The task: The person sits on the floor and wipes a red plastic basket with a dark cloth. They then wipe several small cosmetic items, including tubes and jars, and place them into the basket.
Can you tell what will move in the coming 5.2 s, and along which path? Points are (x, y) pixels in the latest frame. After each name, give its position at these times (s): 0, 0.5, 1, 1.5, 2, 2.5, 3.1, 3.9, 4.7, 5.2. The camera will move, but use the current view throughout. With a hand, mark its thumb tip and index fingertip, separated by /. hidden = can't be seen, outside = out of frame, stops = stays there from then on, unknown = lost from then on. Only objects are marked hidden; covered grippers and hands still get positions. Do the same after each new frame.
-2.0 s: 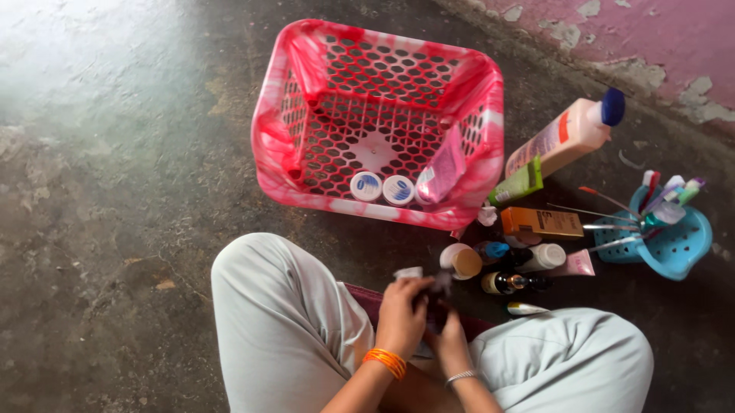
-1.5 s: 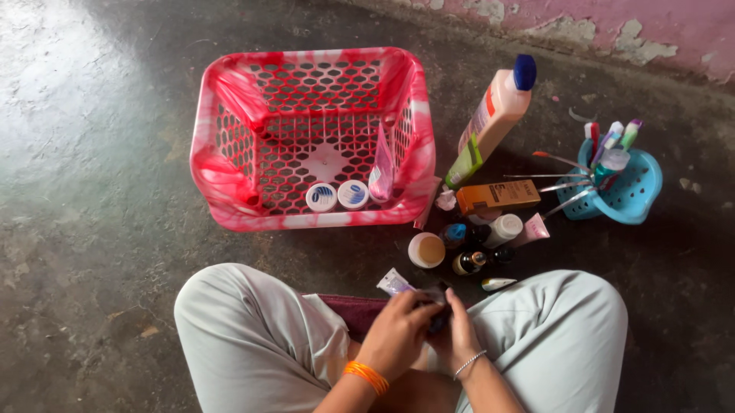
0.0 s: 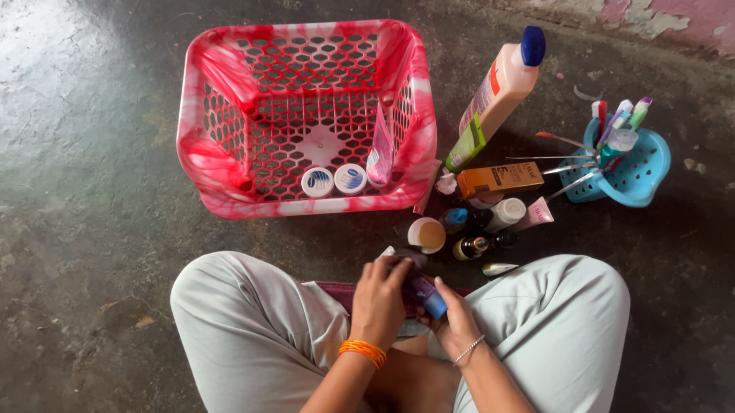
purple tube with blue cap: (417, 285) (399, 285) (404, 289) (404, 288) (406, 286) (405, 286) (413, 283) (409, 282) (408, 285) (416, 288)
dark cloth: (408, 262) (375, 272) (399, 254) (379, 253) (387, 250) (389, 252) (388, 251) (398, 258) (406, 270) (421, 298)
left hand: (394, 289)/(406, 260) (373, 263)/(375, 250) (389, 278)/(399, 254) (366, 280)/(376, 250) (376, 283)/(389, 251) (380, 276)/(394, 247) (381, 279)/(397, 249) (386, 286)/(401, 256) (397, 295)/(411, 270) (401, 316)/(423, 296)
right hand: (436, 279)/(421, 282) (419, 283)/(406, 282) (417, 283)/(407, 305) (420, 285)/(404, 292) (421, 277)/(401, 297) (448, 269)/(395, 286) (453, 268)/(410, 293) (422, 282)/(402, 282) (421, 275)/(403, 277) (430, 277)/(402, 272)

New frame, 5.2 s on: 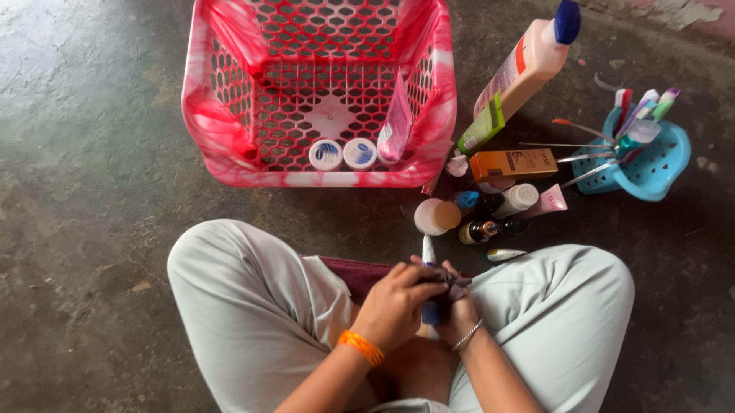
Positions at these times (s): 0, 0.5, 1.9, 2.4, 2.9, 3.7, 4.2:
purple tube with blue cap: (428, 279) (428, 296) (456, 260) (443, 260) (467, 263) (445, 266) (443, 270)
dark cloth: (439, 289) (433, 281) (392, 271) (389, 250) (376, 250) (414, 262) (395, 247)
left hand: (416, 306)/(441, 287) (416, 298)/(440, 276) (386, 272)/(394, 249) (383, 248)/(377, 235) (357, 238)/(367, 227) (412, 296)/(435, 268) (394, 258)/(383, 251)
right hand: (443, 268)/(414, 262) (436, 276)/(415, 275) (481, 249)/(460, 231) (439, 267)/(444, 245) (474, 267)/(477, 245) (456, 270)/(446, 261) (446, 281)/(454, 260)

